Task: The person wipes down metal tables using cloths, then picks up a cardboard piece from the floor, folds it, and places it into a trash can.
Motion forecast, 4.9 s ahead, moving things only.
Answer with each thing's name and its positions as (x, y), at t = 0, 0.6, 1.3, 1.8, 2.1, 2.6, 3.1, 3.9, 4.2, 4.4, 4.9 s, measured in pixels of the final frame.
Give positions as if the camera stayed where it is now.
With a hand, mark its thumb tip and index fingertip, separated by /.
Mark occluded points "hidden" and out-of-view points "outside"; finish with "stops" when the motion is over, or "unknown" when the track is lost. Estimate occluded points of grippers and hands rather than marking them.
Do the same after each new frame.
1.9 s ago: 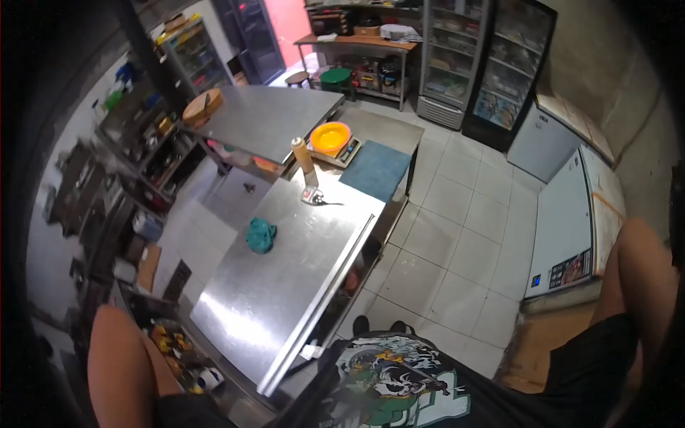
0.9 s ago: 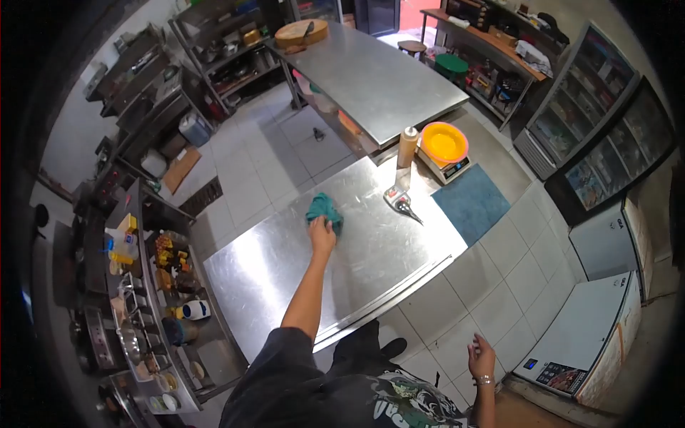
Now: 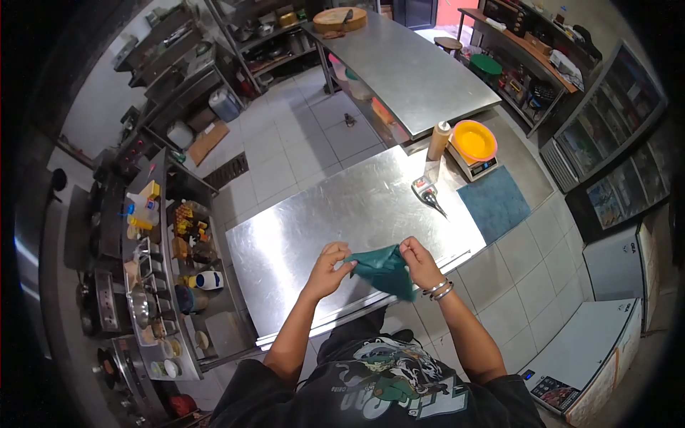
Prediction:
teal cloth: (383, 270) (377, 281) (394, 292) (363, 259) (365, 249) (379, 225) (418, 237) (464, 219) (458, 222) (459, 225) (453, 191)
blue cloth: (493, 203) (493, 203) (493, 203) (493, 203) (493, 203) (493, 203) (512, 191) (519, 193) stops
left hand: (355, 259)/(351, 259) (331, 265)/(350, 262) (343, 286)/(350, 278) (348, 258)/(356, 258) (365, 267)/(356, 252) (387, 233)/(373, 216) (421, 250)/(414, 235) (467, 241)/(468, 227) (450, 187)/(432, 173) (439, 185)/(422, 171) (428, 186)/(402, 175)
right hand: (401, 251)/(403, 257) (429, 279)/(407, 282) (439, 282)/(434, 278) (395, 289)/(386, 270) (402, 287)/(400, 265) (470, 246)/(479, 233) (524, 189)/(533, 185) (508, 207)/(510, 200) (462, 230)/(461, 223) (472, 231)/(469, 225) (451, 200)/(448, 184)

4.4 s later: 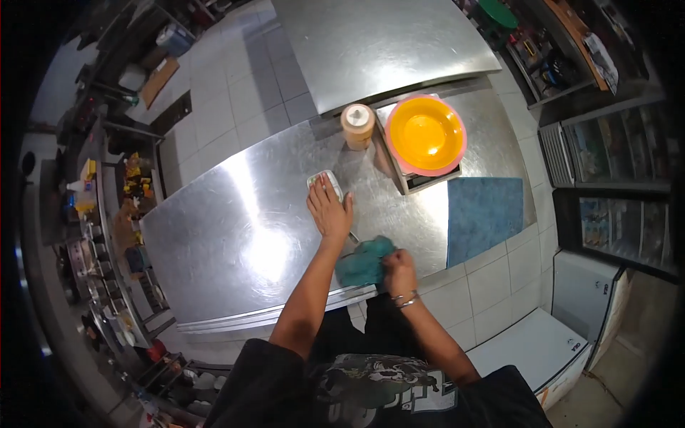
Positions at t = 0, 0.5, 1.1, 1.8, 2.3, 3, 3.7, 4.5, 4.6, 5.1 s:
teal cloth: (364, 262) (368, 213) (387, 205) (371, 208) (408, 275) (247, 375) outside (167, 427) stops
blue cloth: (484, 217) (484, 217) (484, 217) (484, 217) (484, 217) (416, 268) (203, 424) (162, 411) (159, 410) (148, 415)
small patterned dish with spoon: (324, 184) (314, 190) (309, 200) (313, 210) (317, 195) stops
left hand: (350, 196)/(323, 176) (326, 203)/(283, 189) (323, 211)/(280, 199) (329, 219)/(285, 210) (367, 258)/(350, 242) (250, 384)/(252, 373) outside/(207, 422) (159, 423)/(158, 417) stops
right hand: (386, 268)/(384, 259) (364, 221)/(363, 198) (376, 225)/(375, 209) (370, 230)/(353, 217) (437, 260)/(437, 245) (422, 264)/(429, 251) (188, 418)/(192, 414) (156, 399)/(165, 401) (157, 399)/(163, 400) (134, 408)/(135, 407)

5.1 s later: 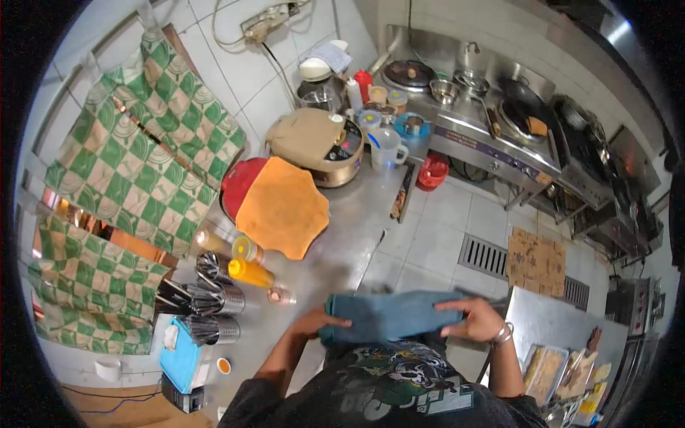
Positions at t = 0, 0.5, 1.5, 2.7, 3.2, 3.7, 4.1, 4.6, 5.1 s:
teal cloth: (326, 326) (342, 254) (373, 301) (413, 411) outside outside outside outside hidden
blue cloth: (392, 316) (386, 203) (303, 121) hidden hidden hidden hidden hidden hidden
left hand: (350, 325)/(356, 310) (355, 245)/(358, 248) (368, 304)/(353, 309) (429, 419)/(407, 420) outside outside outside outside unknown
right hand: (445, 327)/(444, 305) (394, 181)/(396, 182) (330, 98)/(331, 102) (381, 414)/(383, 412) outside outside outside outside unknown

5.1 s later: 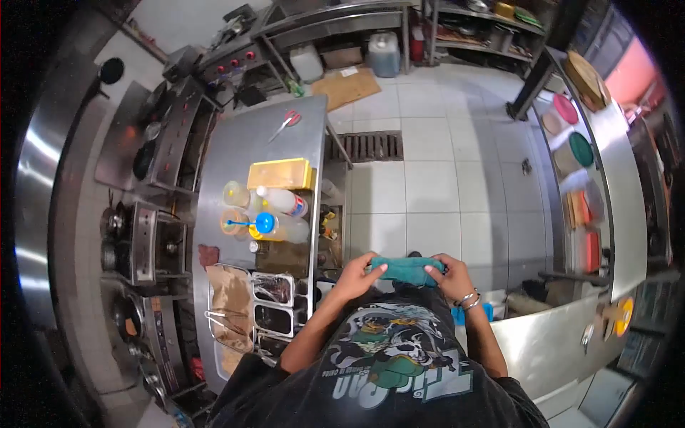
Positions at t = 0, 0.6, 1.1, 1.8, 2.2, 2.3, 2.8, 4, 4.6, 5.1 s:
teal cloth: (406, 270) (281, 121) (256, 137) (282, 147) (251, 149) (252, 130) (261, 101) (213, 168) (216, 137) (254, 124)
red-handled scissors: (286, 124) (286, 124) (286, 124) (376, 27) (337, 22) (318, 25) (258, 43) (201, 134) (197, 127) (218, 141)
left hand: (384, 266)/(380, 265) (264, 118)/(260, 126) (246, 138)/(241, 142) (285, 138)/(281, 146) (256, 139)/(251, 148) (259, 123)/(248, 131) (260, 105)/(257, 110) (211, 164)/(212, 178) (215, 130)/(217, 140) (254, 112)/(259, 121)
right hand: (426, 269)/(430, 262) (412, 113)/(412, 106) (297, 115)/(279, 109) (375, 29)/(371, 31) (339, 21)/(337, 24) (320, 22)/(320, 26) (262, 37)/(263, 42) (203, 122)/(200, 133) (198, 114)/(197, 127) (218, 128)/(216, 139)

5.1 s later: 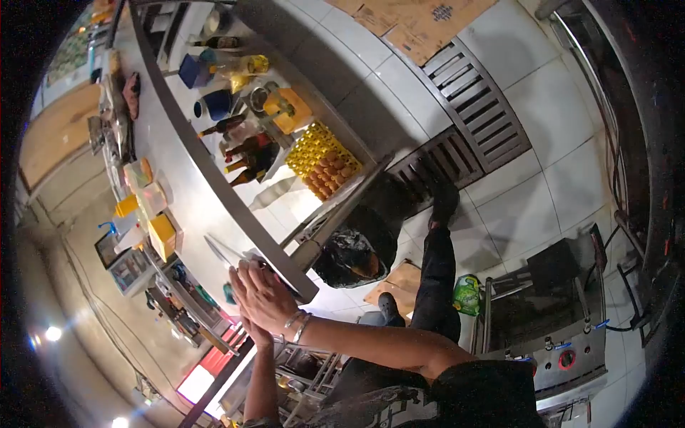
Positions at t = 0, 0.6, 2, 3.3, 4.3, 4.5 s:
teal cloth: (230, 292) (206, 268) (225, 262) (224, 303) (205, 324) (192, 331)
red-handled scissors: (233, 261) (227, 261) (215, 255) stops
left hand: (252, 311)/(244, 295) (221, 273)/(208, 262) (320, 396)/(324, 391) (245, 343)/(250, 337) (203, 333)/(204, 323) (189, 335)/(191, 325)
right hand: (245, 298)/(238, 266) (247, 287)/(229, 268) (241, 271)/(221, 259) (234, 315)/(233, 307) (206, 331)/(208, 328) (192, 336)/(195, 331)

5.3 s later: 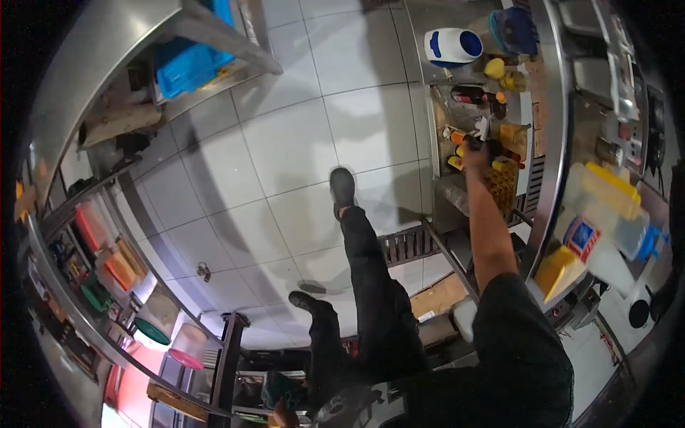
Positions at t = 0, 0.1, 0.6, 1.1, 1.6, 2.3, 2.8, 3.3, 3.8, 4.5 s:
teal cloth: (284, 389) (282, 394) (261, 390) (266, 382) (282, 382) (283, 378) (293, 372) (295, 365) (289, 377) (291, 377)
crumpled white tissue: (482, 126) (482, 126) (496, 130) (500, 142) (488, 116) (479, 119) hidden hidden hidden hidden
left hand: (280, 401)/(281, 396) (277, 402)/(280, 396) (265, 400)/(267, 393) (268, 394)/(268, 387) (282, 385)/(281, 380) (285, 365)/(283, 359) (296, 365)/(293, 357) (300, 373)/(301, 367) (293, 383)/(297, 378) (295, 383)/(299, 378)
right hand: (463, 144)/(475, 144) (472, 129)/(486, 126) (490, 129)/(494, 138) (499, 138)/(495, 147) (484, 114)/(491, 128) (467, 115)/(483, 126) (362, 300)/(381, 278) (342, 296)/(369, 289) (333, 311)/(355, 305) (332, 314)/(351, 307)

